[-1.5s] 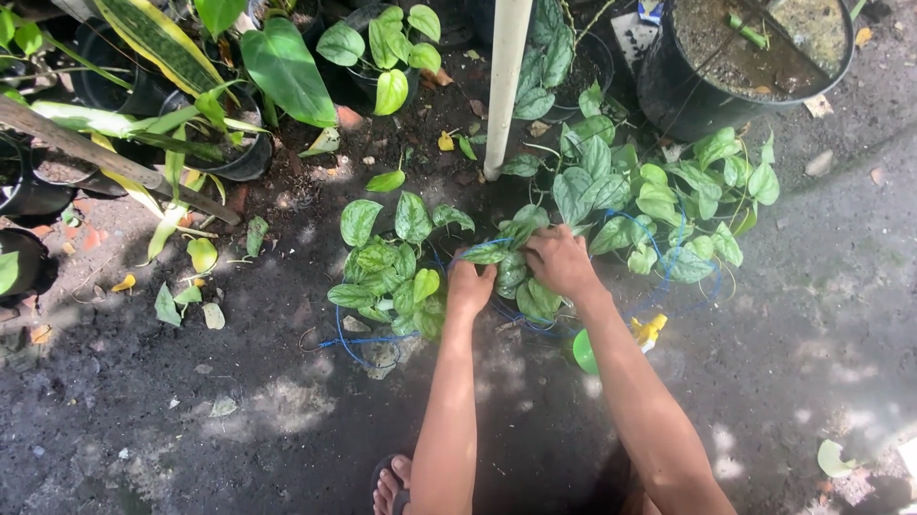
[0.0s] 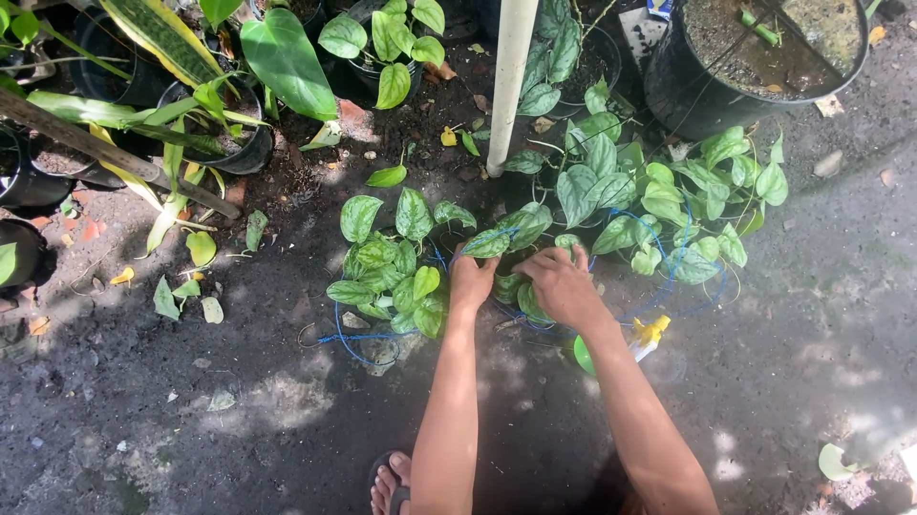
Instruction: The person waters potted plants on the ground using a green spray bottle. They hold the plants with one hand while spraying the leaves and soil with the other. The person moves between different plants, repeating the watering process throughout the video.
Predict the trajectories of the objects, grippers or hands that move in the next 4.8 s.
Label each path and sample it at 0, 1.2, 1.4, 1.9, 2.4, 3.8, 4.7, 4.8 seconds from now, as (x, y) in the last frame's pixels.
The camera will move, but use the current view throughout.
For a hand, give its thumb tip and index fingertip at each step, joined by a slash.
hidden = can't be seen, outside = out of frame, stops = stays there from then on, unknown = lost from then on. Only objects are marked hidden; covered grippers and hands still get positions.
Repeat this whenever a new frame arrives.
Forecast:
left hand: (496, 253)/(481, 245) (458, 261)/(471, 253) (485, 257)/(477, 248) (481, 260)/(481, 251) (470, 254)/(478, 249) (472, 262)/(479, 255) (518, 272)/(488, 246) (517, 272)/(490, 249)
right hand: (537, 277)/(521, 270) (533, 275)/(529, 280) (533, 273)/(526, 280) (532, 274)/(528, 283) (534, 275)/(532, 285) (534, 276)/(532, 286) (545, 291)/(547, 281) (541, 295)/(546, 289)

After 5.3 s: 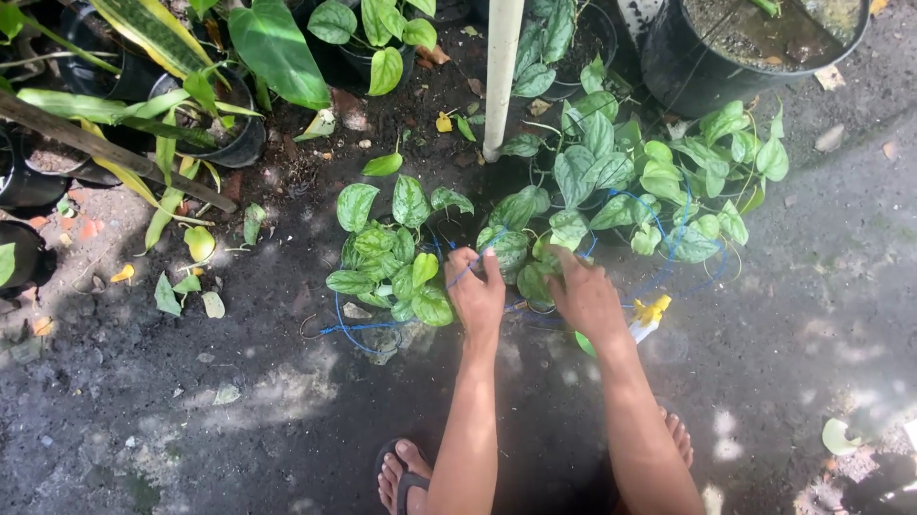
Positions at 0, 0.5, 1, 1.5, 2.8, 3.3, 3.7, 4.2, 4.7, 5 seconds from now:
left hand: (491, 252)/(479, 256) (490, 260)/(467, 253) (508, 273)/(505, 233) (513, 272)/(504, 256) (496, 257)/(484, 250) (505, 283)/(495, 279) (498, 265)/(484, 247) (501, 282)/(495, 263) (490, 262)/(479, 243) (489, 255)/(480, 243)
right hand: (550, 282)/(549, 253) (556, 243)/(573, 211) (532, 296)/(526, 287) (549, 278)/(553, 270) (552, 263)/(549, 248) (539, 255)/(530, 244) (541, 258)/(526, 244) (542, 254)/(532, 243) (531, 248)/(535, 238) (535, 245)/(538, 240)

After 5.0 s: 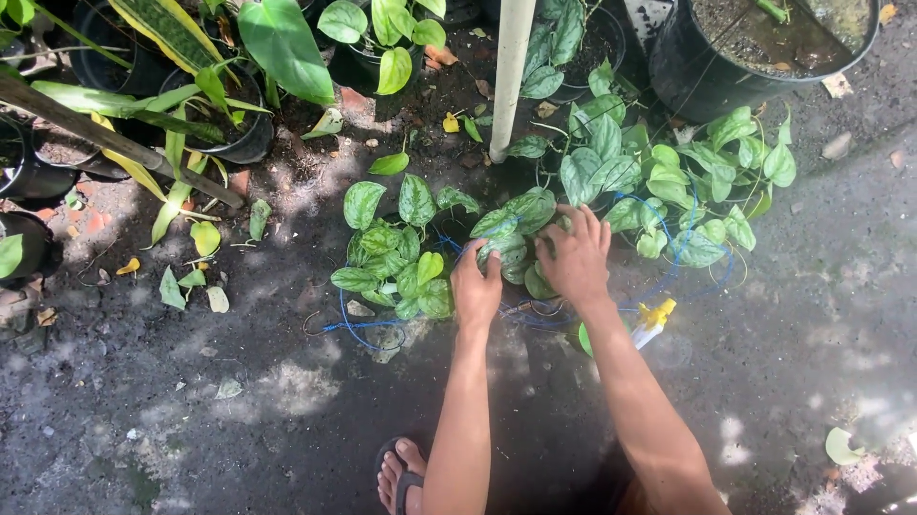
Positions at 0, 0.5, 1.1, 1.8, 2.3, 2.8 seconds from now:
left hand: (493, 253)/(484, 240) (486, 245)/(468, 228) (505, 254)/(468, 220) (482, 250)/(466, 232) (479, 268)/(466, 250) (477, 258)/(469, 249)
right hand: (538, 243)/(542, 239) (534, 254)/(534, 251) (533, 244)/(532, 240) (580, 250)/(576, 253) (592, 259)/(596, 255) (581, 261)/(580, 271)

